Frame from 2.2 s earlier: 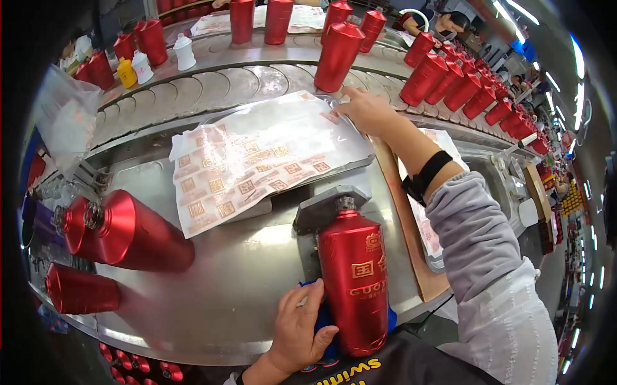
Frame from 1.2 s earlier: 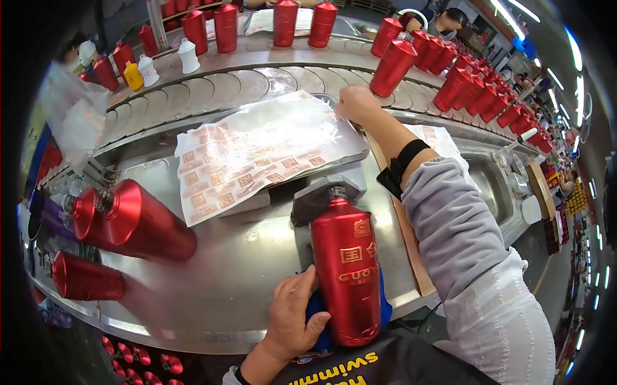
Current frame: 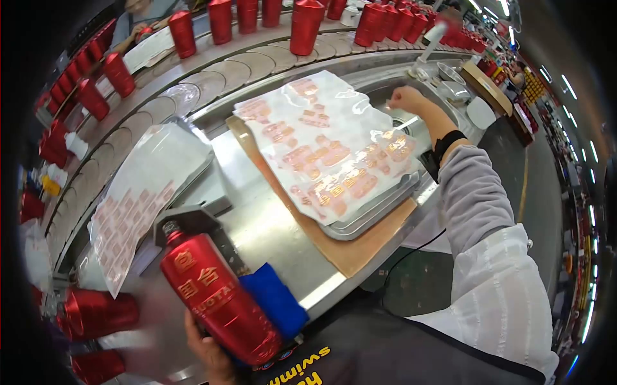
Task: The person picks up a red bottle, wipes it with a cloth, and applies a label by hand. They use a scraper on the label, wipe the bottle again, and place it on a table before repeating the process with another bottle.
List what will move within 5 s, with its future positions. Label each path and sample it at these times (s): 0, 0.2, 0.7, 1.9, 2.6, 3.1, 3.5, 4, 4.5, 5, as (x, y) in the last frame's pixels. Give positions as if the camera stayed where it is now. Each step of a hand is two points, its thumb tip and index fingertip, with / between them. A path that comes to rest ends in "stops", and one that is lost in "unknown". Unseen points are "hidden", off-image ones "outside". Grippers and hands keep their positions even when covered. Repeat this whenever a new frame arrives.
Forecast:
red bottle: (218, 296) (215, 299) (219, 294) (215, 315) (215, 307) stops
small square gold decal: (388, 106) (395, 125) (393, 82) (243, 345) (241, 330) (238, 329) stops
left hand: (206, 342)/(190, 299) (204, 340)/(190, 302) (207, 335)/(190, 298) (211, 354)/(182, 300) (228, 325)/(177, 290) (234, 328)/(177, 289) (229, 328)/(177, 289) (224, 327)/(178, 288) (228, 333)/(178, 288) (225, 345)/(178, 289)
right hand: (387, 105)/(395, 105) (397, 136)/(401, 133) (393, 76)/(396, 73) (242, 338)/(246, 329) (252, 328)/(256, 310) (254, 331)/(256, 309) (256, 334)/(256, 308) stops

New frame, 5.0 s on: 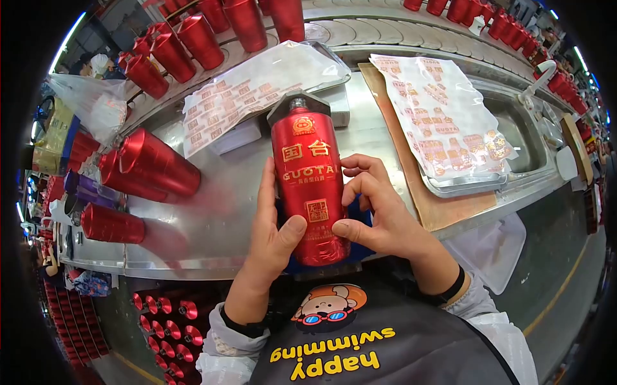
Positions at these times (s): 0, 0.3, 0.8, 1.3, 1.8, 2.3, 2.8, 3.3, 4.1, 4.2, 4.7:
yellow scraper card: hidden (393, 178) (379, 189) (364, 199) (361, 215) (326, 261) (362, 222) (331, 281) (376, 223) (380, 215) (357, 170)
small square gold decal: (317, 214) (318, 214) (319, 215) (318, 214) (328, 226) (317, 213) (322, 220) (317, 215) (319, 209) (321, 220) (319, 216)
left hand: (304, 217)/(274, 159) (319, 222)/(274, 161) (311, 204)/(275, 157) (313, 205)/(274, 159) (336, 269)/(330, 206) (314, 284)/(303, 244) (321, 246)/(328, 199) (294, 280)/(288, 238) (331, 258)/(342, 219) (331, 231)/(342, 189) (304, 208)/(308, 160)
right hand: (334, 232)/(350, 203) (377, 191)/(383, 153) (346, 221)/(331, 193) (368, 209)/(359, 175) (369, 201)/(366, 184) (338, 269)/(331, 264) (362, 208)/(363, 199) (348, 283)/(343, 276) (378, 213)/(379, 204) (382, 202)/(383, 193) (357, 149)/(357, 149)

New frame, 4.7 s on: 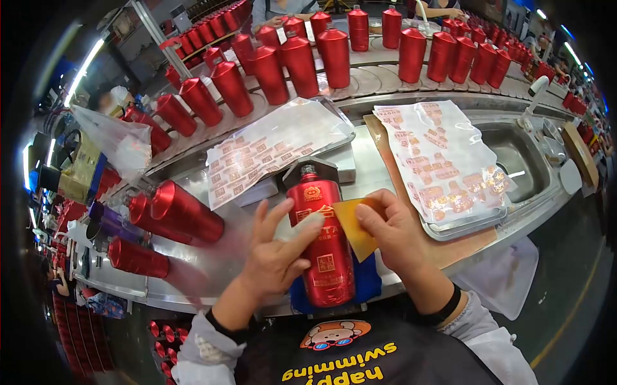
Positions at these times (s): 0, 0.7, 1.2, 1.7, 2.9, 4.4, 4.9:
red bottle: (321, 241) (320, 237) (250, 334) outside outside hidden hidden
red bottle: hidden hidden hidden hidden hidden (265, 75) (210, 164)
yellow scraper card: (358, 227) (369, 219) (381, 274) hidden hidden hidden hidden
small square gold decal: (326, 267) (325, 267) (286, 365) hidden hidden hidden hidden
left hand: (314, 261)/(317, 221) (299, 164)/(319, 178) (187, 285)/(206, 277) outside outside (182, 247)/(187, 240) (177, 222)/(186, 186)
right hand: (357, 210)/(358, 209) (371, 205)/(376, 199) (379, 260)/(369, 243) (250, 330)/(243, 333) (270, 284)/(250, 267) (261, 56)/(267, 50) (200, 91)/(214, 95)

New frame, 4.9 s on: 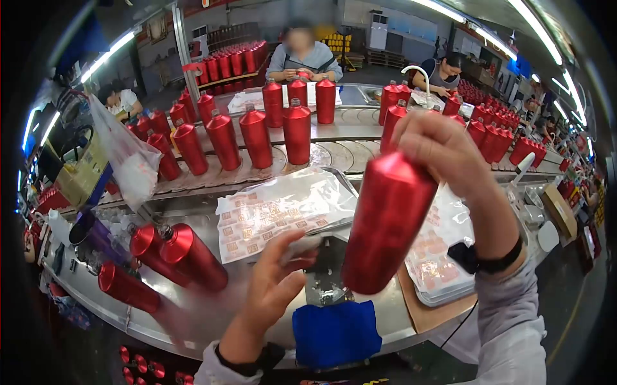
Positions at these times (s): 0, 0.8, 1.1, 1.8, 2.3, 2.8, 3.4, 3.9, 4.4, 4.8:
red bottle: (388, 219) (331, 307) (333, 304) (329, 306) (327, 305) (329, 306) (329, 306) (322, 307) (325, 308) (327, 305)
large gold GUOTAI decal: hidden hidden hidden (429, 197) (394, 187) (389, 186) (387, 208) (477, 228) (487, 242) (431, 246)
left hand: (305, 276)/(301, 232) (313, 265)/(334, 268) (309, 267)/(337, 266) (295, 271)/(326, 271) (299, 274)/(320, 270) (322, 254)/(308, 224) (381, 208)/(384, 206) (310, 277)/(315, 265) (317, 270)/(338, 269) (307, 270)/(335, 272)
right hand: (402, 143)/(408, 152) (351, 275)/(348, 255) (385, 255)/(375, 242) (435, 192)/(427, 189) (394, 192)/(394, 185) (398, 183)/(398, 179) (401, 224)/(390, 222) (482, 228)/(483, 231) (485, 226)/(488, 225) (443, 239)/(449, 232)

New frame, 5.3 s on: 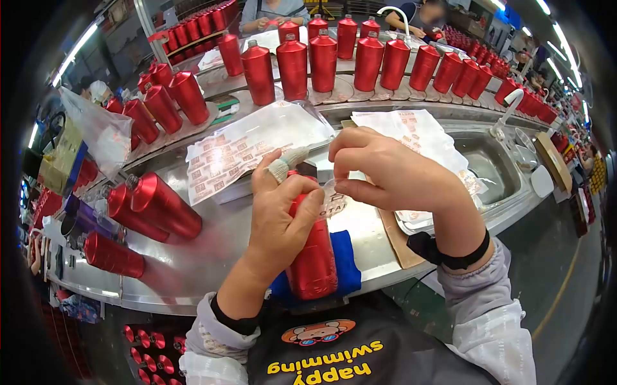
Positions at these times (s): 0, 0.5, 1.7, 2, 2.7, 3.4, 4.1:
red bottle: (310, 245) (310, 245) (300, 232) stops
large gold GUOTAI decal: (330, 199) (385, 140) (303, 214) (301, 213) (299, 211) stops
left hand: (319, 197)/(318, 192) (283, 206)/(268, 181) (271, 213)/(271, 189) (296, 224)/(266, 190) (282, 210)/(268, 186) (286, 210)/(268, 183) (298, 221)/(268, 185)
right hand: (343, 187)/(350, 179) (393, 124)/(398, 124) (309, 191)/(313, 186) (306, 190)/(312, 186) (301, 185)/(311, 183) (319, 197)/(321, 175) (314, 221)/(316, 184)

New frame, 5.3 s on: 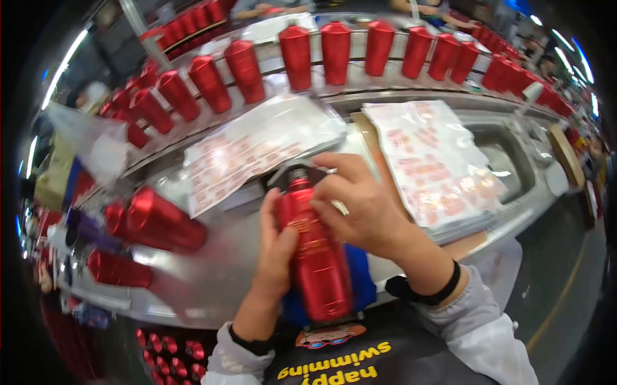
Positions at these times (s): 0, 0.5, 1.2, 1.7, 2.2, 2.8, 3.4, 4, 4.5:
red bottle: (314, 248) (315, 249) (309, 250) (306, 250) (302, 251) (301, 248) (303, 247) (299, 253) (299, 251)
large gold GUOTAI decal: (310, 227) (444, 143) (423, 136) (354, 189) (301, 232) (298, 228) stops
left hand: (291, 228)/(274, 190) (285, 229)/(284, 194) (276, 217)/(287, 195) (273, 214)/(297, 203) (268, 238)/(269, 200) (283, 228)/(267, 196) (281, 226)/(267, 195) (289, 242)/(261, 197) (290, 240)/(261, 195)
right hand: (315, 203)/(320, 194) (440, 129)/(444, 129) (429, 128)/(433, 124) (367, 175)/(377, 171) (304, 202)/(314, 197) (300, 196)/(310, 194) (302, 197)/(306, 190) (311, 244)/(316, 188) (312, 243)/(316, 189)

